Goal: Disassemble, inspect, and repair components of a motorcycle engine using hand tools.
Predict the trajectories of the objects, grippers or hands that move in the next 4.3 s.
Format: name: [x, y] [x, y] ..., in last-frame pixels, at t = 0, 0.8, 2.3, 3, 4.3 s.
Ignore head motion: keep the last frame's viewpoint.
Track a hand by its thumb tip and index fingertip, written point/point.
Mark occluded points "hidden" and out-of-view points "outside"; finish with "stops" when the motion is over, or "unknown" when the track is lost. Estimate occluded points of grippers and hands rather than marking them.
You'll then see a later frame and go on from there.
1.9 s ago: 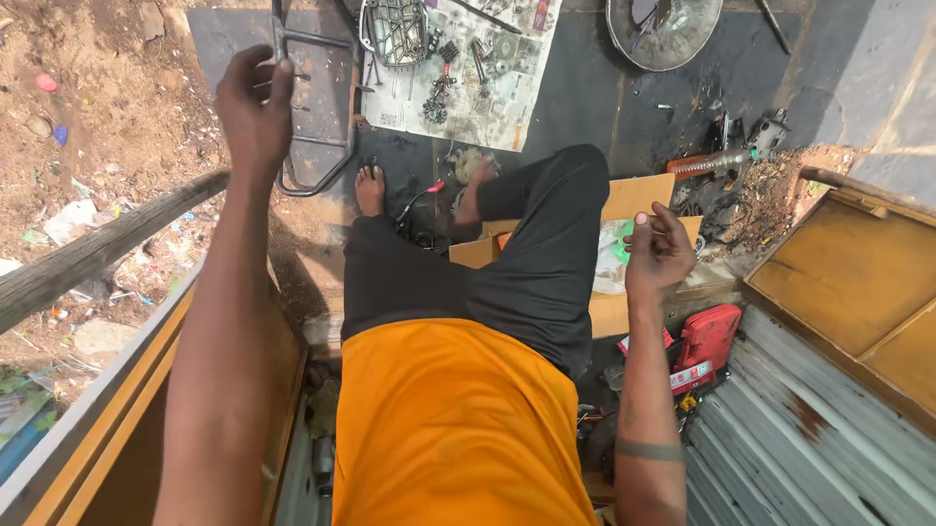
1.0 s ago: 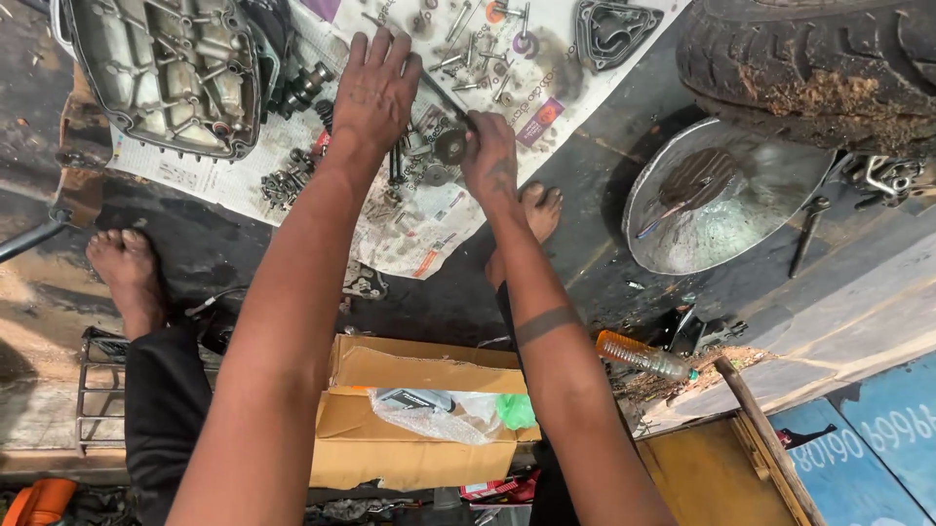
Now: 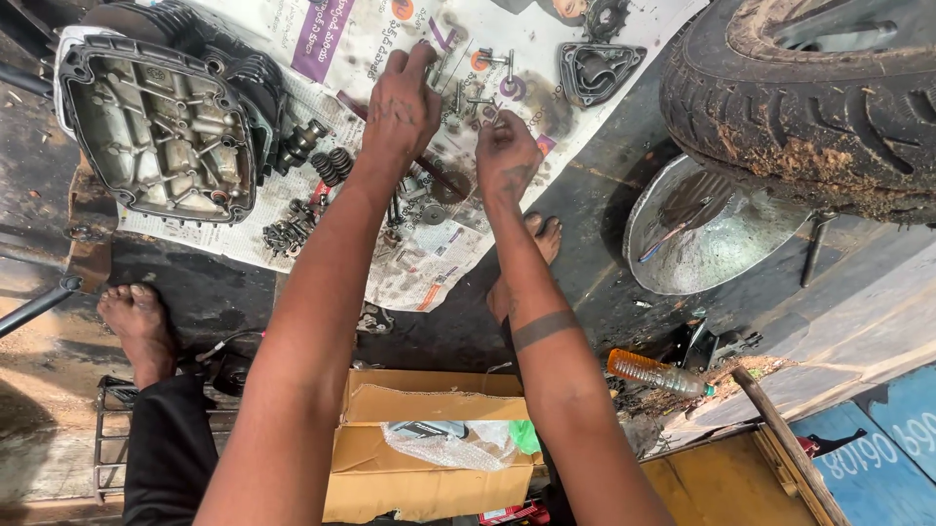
handful of silver bolts: [467, 96] [469, 125] [442, 218] hidden hidden
left hand: [425, 98]/[428, 72] [466, 92]/[472, 91] [445, 185]/[459, 202] [408, 218]/[395, 259] [265, 262]/[266, 311]
right hand: [488, 126]/[500, 113] [476, 130]/[508, 110] [547, 126]/[554, 117] [423, 296]/[431, 282] [373, 176]/[382, 149]

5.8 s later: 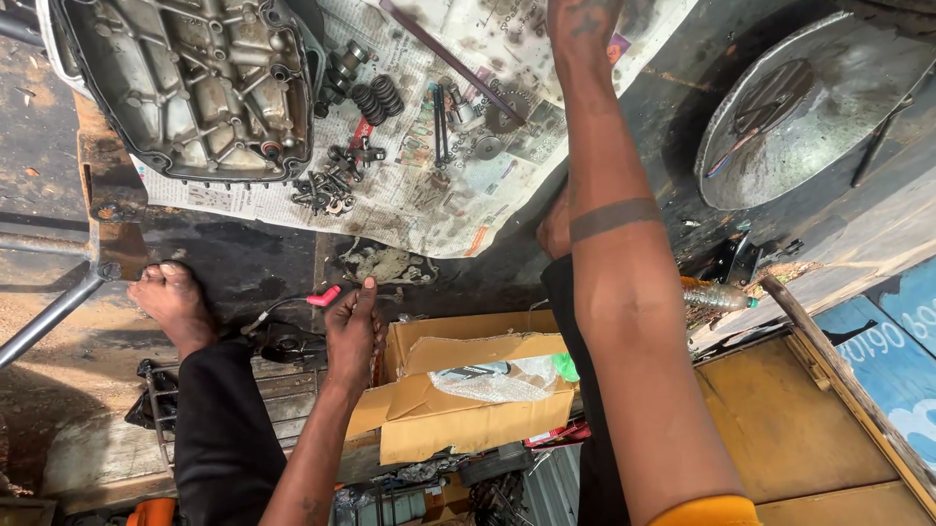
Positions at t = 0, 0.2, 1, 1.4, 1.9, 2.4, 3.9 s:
handful of silver bolts: hidden hidden hidden hidden hidden [382, 435] outside
left hand: [369, 285]/[370, 323] [373, 286]/[371, 325] [381, 299]/[377, 334] [379, 302]/[379, 336] [368, 309]/[371, 346] [368, 385]/[400, 404] outside

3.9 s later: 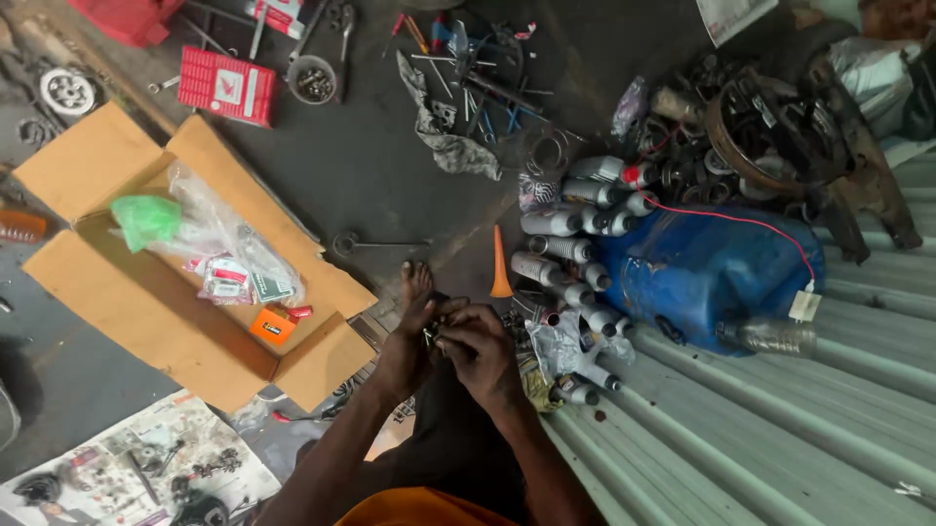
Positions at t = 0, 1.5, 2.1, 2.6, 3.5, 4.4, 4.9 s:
handful of silver bolts: [433, 335] [424, 134] [425, 143] [426, 152] [412, 169] [400, 148] [402, 154]
left hand: [423, 291]/[432, 269] [427, 118]/[425, 133] [425, 113]/[425, 132] [416, 122]/[428, 140] [393, 138]/[427, 159] [390, 130]/[402, 141] [390, 131]/[407, 138]
right hand: [441, 333]/[440, 316] [477, 116]/[472, 104] [472, 109]/[468, 102] [451, 98]/[459, 92] [438, 172]/[423, 161] [440, 134]/[439, 122] [430, 126]/[437, 118]

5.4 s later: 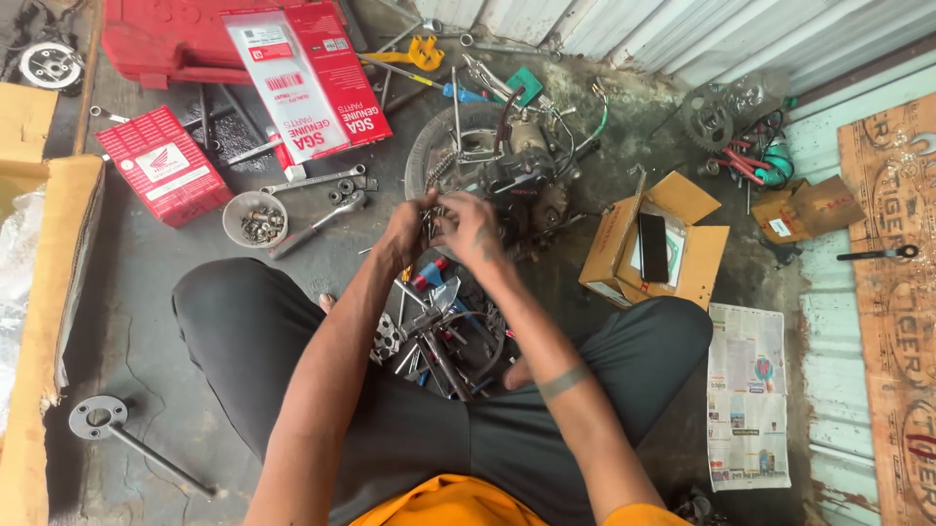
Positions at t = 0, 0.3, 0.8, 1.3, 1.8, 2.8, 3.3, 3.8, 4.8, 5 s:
handful of silver bolts: [430, 222] [427, 228] [419, 237] [412, 246] [405, 254] hidden hidden hidden [447, 263] [446, 264]
left hand: [430, 190]/[447, 201] [433, 207]/[445, 211] [415, 195]/[424, 204] [419, 195]/[431, 203] [405, 237]/[417, 244] [437, 227]/[433, 236] [426, 225]/[430, 234] [434, 235]/[440, 240] [452, 249]/[456, 255] [451, 248]/[456, 252]
right hand: [437, 224]/[430, 204] [443, 241]/[434, 229] [443, 227]/[442, 223] [437, 208]/[442, 200] [407, 259]/[411, 242] [438, 242]/[444, 239] [437, 226]/[440, 226] [457, 256]/[460, 254] stops

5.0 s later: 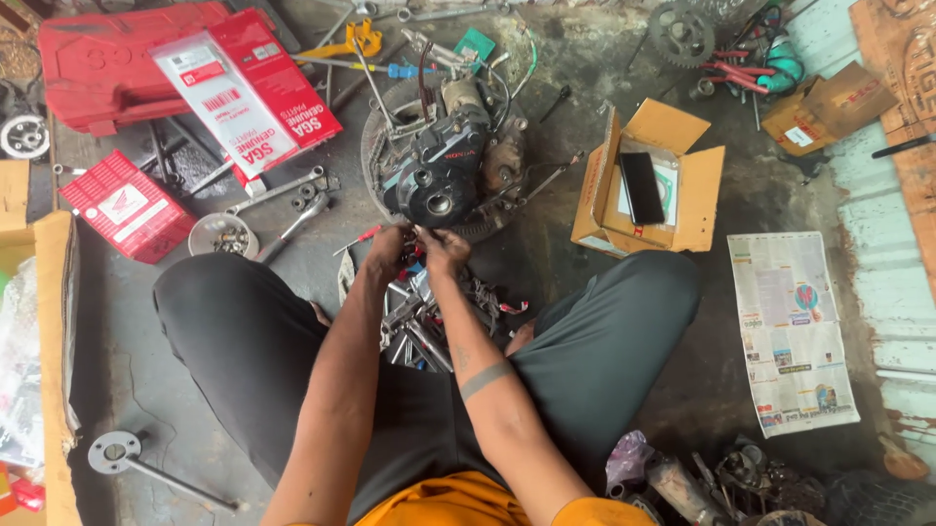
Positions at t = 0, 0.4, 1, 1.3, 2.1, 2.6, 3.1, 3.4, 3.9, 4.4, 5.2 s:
handful of silver bolts: [408, 243] [410, 244] [413, 245] hidden hidden [415, 238] hidden hidden hidden hidden [433, 244]
long silver bolt: hidden hidden hidden hidden hidden hidden [470, 190] [465, 196] [484, 134] [479, 127] hidden
left hand: [409, 225]/[415, 228] [404, 232]/[417, 240] [403, 218]/[422, 235] [415, 220]/[427, 227] [417, 215]/[422, 215] [410, 217]/[419, 218] [415, 216]/[421, 217] [416, 214]/[422, 215] [420, 223]/[424, 226] [420, 224]/[424, 223] [429, 215]/[447, 230]
right hand: [423, 228]/[426, 228] [419, 239]/[423, 231] [427, 239]/[428, 230] [452, 221]/[457, 211] [447, 212]/[452, 209] [439, 215]/[442, 208] [469, 201]/[471, 189] [465, 203]/[467, 193] [486, 154]/[488, 141] [482, 141]/[487, 129] [504, 137]/[493, 150]

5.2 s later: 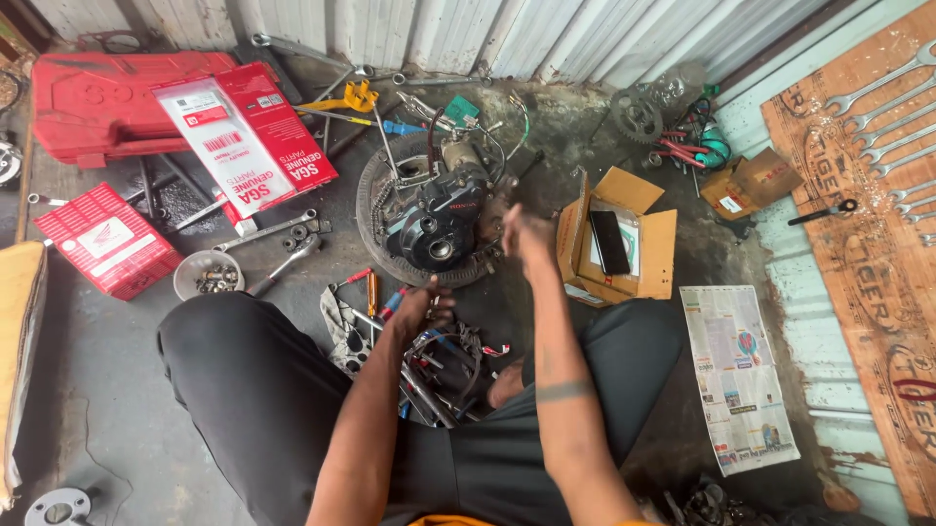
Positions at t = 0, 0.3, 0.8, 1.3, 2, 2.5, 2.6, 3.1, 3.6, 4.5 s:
handful of silver bolts: [434, 302] [466, 293] [460, 286] [445, 283] [447, 287] [466, 290] [466, 291] hidden hidden hidden
left hand: [433, 275]/[448, 289] [455, 265]/[488, 279] [458, 255]/[486, 267] [437, 250]/[468, 259] [442, 252]/[470, 263] [465, 260]/[488, 270] [466, 263]/[487, 272] [469, 266]/[472, 273] [461, 270]/[463, 280] [436, 282]/[447, 280]
right hand: [510, 210]/[498, 220] [487, 294]/[476, 278] [491, 259]/[492, 251] [472, 233]/[473, 230] [482, 231]/[486, 236] [479, 296]/[474, 281] [478, 290]/[475, 280] [475, 262]/[472, 258] [474, 260]/[472, 252] [460, 284]/[467, 276]

